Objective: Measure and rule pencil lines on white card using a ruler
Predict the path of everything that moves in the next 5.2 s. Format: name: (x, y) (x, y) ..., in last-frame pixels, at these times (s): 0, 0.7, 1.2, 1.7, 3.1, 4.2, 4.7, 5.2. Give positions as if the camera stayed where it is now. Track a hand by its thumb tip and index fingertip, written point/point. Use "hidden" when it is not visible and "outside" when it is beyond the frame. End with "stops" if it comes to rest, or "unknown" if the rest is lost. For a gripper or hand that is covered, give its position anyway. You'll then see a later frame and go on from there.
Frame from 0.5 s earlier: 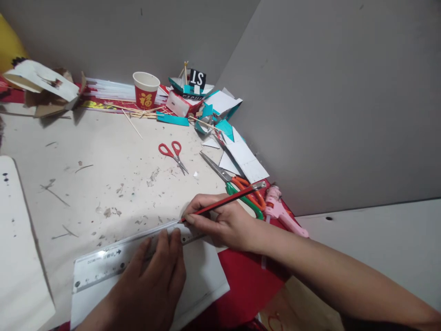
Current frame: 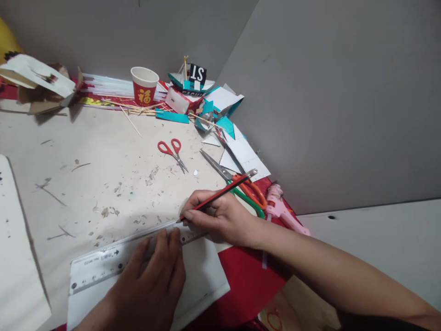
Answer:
red pencil: (218, 195) (214, 192) (214, 190) (231, 185) (207, 188) (243, 188) (268, 234) (213, 250)
clear plastic ruler: (139, 253) (139, 252) (138, 252) (138, 252) (138, 253) (138, 253) (142, 258) (148, 296)
left hand: (190, 311)/(183, 249) (174, 283)/(183, 249) (172, 284)/(182, 251) (172, 287)/(181, 254) (182, 298)/(183, 250) (183, 293)/(181, 250) (191, 320)/(186, 267) outside/(180, 290)
right hand: (186, 216)/(186, 222) (183, 215)/(187, 222) (183, 213)/(187, 218) (201, 197)/(203, 203) (182, 213)/(184, 219) (211, 209)/(210, 214) (223, 220)/(211, 204) (200, 253)/(188, 226)

